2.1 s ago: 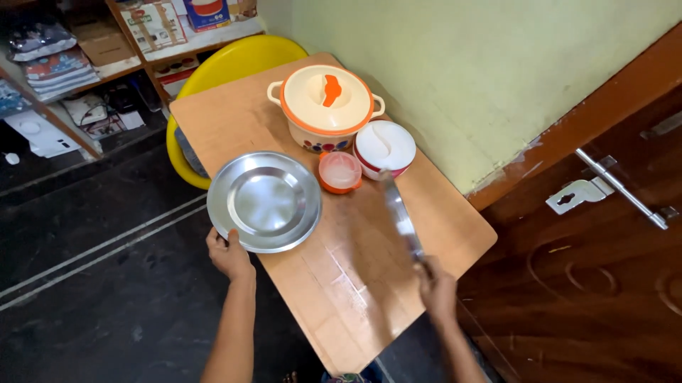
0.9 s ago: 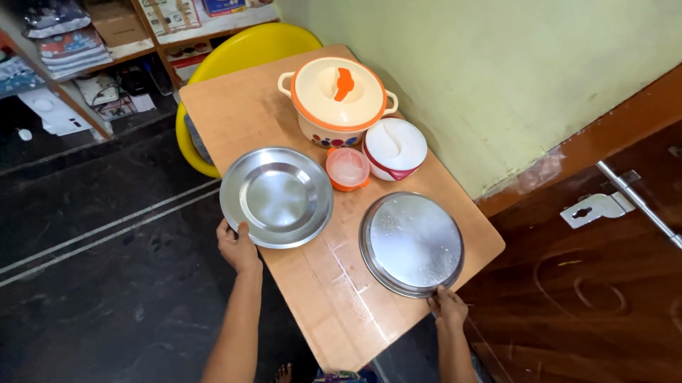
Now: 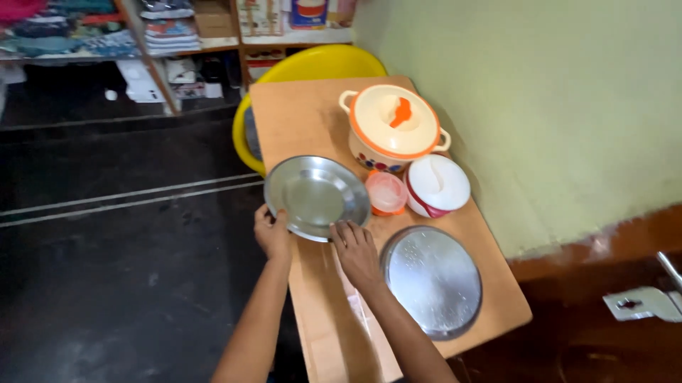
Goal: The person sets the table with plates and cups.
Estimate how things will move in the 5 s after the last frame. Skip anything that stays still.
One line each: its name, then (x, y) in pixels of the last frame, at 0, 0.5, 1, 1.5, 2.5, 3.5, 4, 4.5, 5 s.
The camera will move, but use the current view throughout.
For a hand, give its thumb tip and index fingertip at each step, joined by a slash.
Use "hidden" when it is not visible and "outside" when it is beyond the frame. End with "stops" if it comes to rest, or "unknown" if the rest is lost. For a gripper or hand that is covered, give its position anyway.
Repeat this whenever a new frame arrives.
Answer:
wide-rimmed deep steel plate: (317, 199) (327, 158) (319, 180) (319, 180) (314, 173) (314, 182) stops
left hand: (282, 210)/(271, 203) (288, 177)/(282, 176) (283, 188)/(278, 187) (287, 189)/(282, 185) (309, 205)/(318, 190) (311, 212)/(312, 186) (280, 230)/(263, 207) (234, 274)/(205, 259) (172, 333)/(132, 332)
right hand: (342, 246)/(336, 224) (350, 190)/(354, 189) (343, 209)/(342, 205) (338, 204)/(340, 210) (368, 210)/(375, 197) (318, 215)/(330, 191) (294, 229)/(302, 204) (240, 269)/(240, 239) (183, 323)/(171, 293)

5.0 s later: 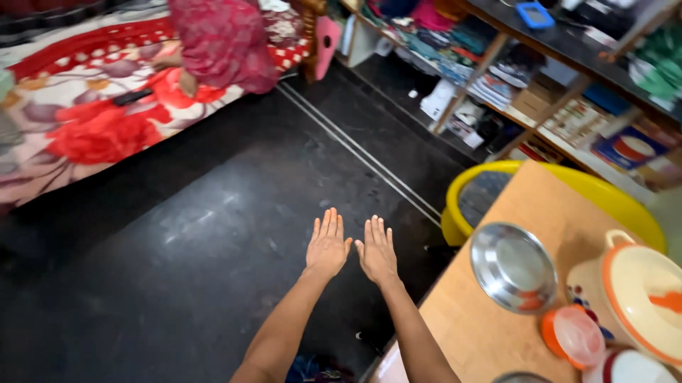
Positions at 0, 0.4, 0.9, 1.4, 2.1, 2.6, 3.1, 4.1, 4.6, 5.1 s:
left hand: (351, 239)/(338, 215) (287, 246)/(269, 225) (185, 293)/(156, 276) (91, 361)/(47, 355) outside outside outside outside outside outside
right hand: (358, 241)/(370, 221) (293, 245)/(300, 221) (190, 292)/(191, 260) (97, 357)/(86, 324) outside outside outside outside outside outside

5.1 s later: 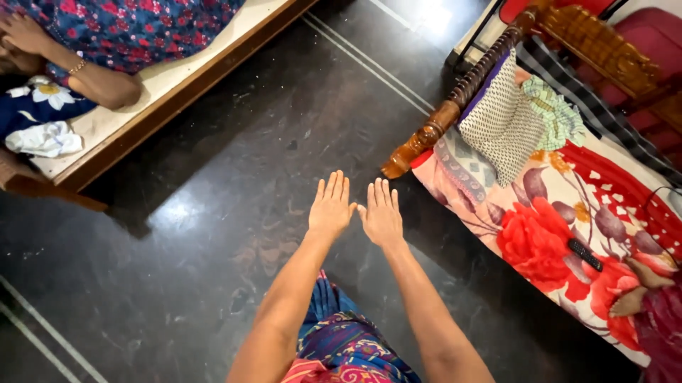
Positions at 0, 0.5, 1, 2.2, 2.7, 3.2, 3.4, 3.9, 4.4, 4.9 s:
left hand: (355, 204)/(345, 177) (343, 175)/(335, 147) (347, 145)/(341, 119) (360, 91)/(354, 68) (359, 65)/(357, 41) (359, 54)/(356, 31) (361, 50)/(358, 28) (373, 32)/(369, 10) (390, 22)/(386, 1) (396, 10)/outside
right hand: (359, 206)/(373, 182) (346, 176)/(361, 154) (350, 144)/(364, 124) (363, 90)/(375, 73) (362, 66)/(376, 49) (363, 53)/(378, 40) (364, 49)/(379, 36) (376, 32)/(390, 19) (393, 21)/(406, 9) (400, 9)/outside

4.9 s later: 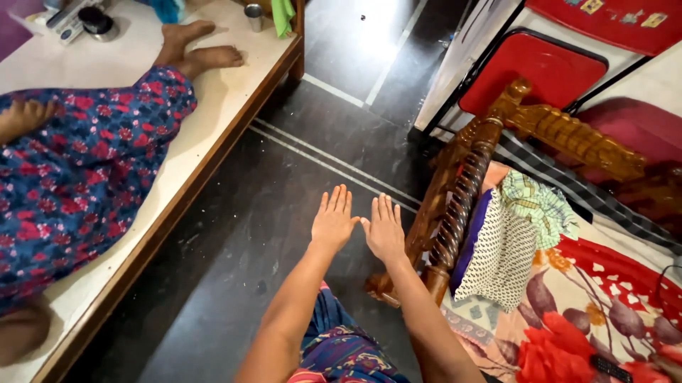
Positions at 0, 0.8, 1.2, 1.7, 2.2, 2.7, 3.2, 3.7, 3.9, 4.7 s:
left hand: (358, 217)/(348, 190) (357, 166)/(348, 138) (368, 145)/(360, 118) (382, 125)/(373, 100) (383, 101)/(373, 79) (382, 78)/(375, 57) (380, 54)/(374, 32) (385, 32)/(380, 10) (386, 26)/(382, 4) outside
right hand: (362, 218)/(377, 197) (360, 168)/(377, 149) (372, 143)/(388, 125) (385, 125)/(399, 106) (385, 100)/(398, 84) (386, 78)/(399, 64) (383, 55)/(398, 41) (388, 30)/(402, 17) (391, 26)/(406, 15) outside

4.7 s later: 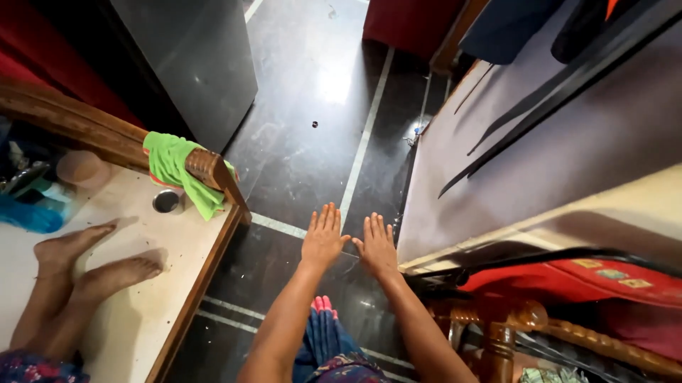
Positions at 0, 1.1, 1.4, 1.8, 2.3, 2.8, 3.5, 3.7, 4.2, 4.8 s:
left hand: (350, 236)/(336, 209) (341, 143)/(332, 116) (339, 124)/(331, 99) (348, 89)/(342, 65) (357, 61)/(351, 40) (361, 32)/(358, 12) (391, 3)/outside outside outside outside
right hand: (354, 239)/(368, 217) (345, 144)/(364, 128) (345, 124)/(363, 109) (353, 90)/(369, 78) (362, 62)/(379, 50) (366, 29)/(383, 20) (395, 7)/outside (403, 3)/outside outside outside

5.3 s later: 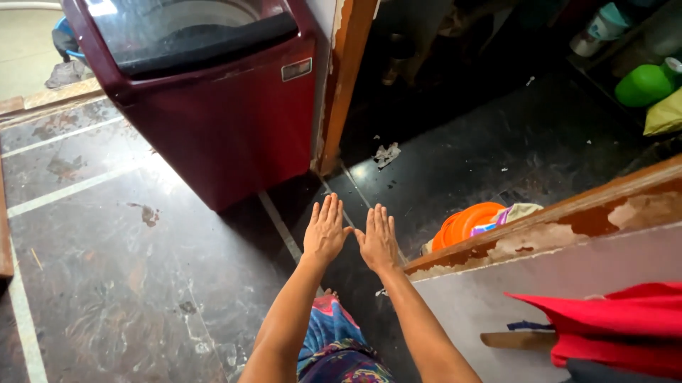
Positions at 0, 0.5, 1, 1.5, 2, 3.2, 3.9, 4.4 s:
left hand: (352, 229)/(338, 200) (376, 188)/(366, 161) (402, 168)/(395, 141) (424, 152)/(421, 126) (436, 129)/(439, 106) (475, 97)/(478, 79) (520, 95)/(525, 79) (554, 73)/(560, 59)
right hand: (356, 231)/(372, 208) (379, 192)/(395, 173) (405, 168)/(423, 153) (428, 156)/(445, 143) (439, 131)/(459, 124) (476, 105)/(495, 101) (520, 99)/(540, 97) (553, 80)/(572, 78)

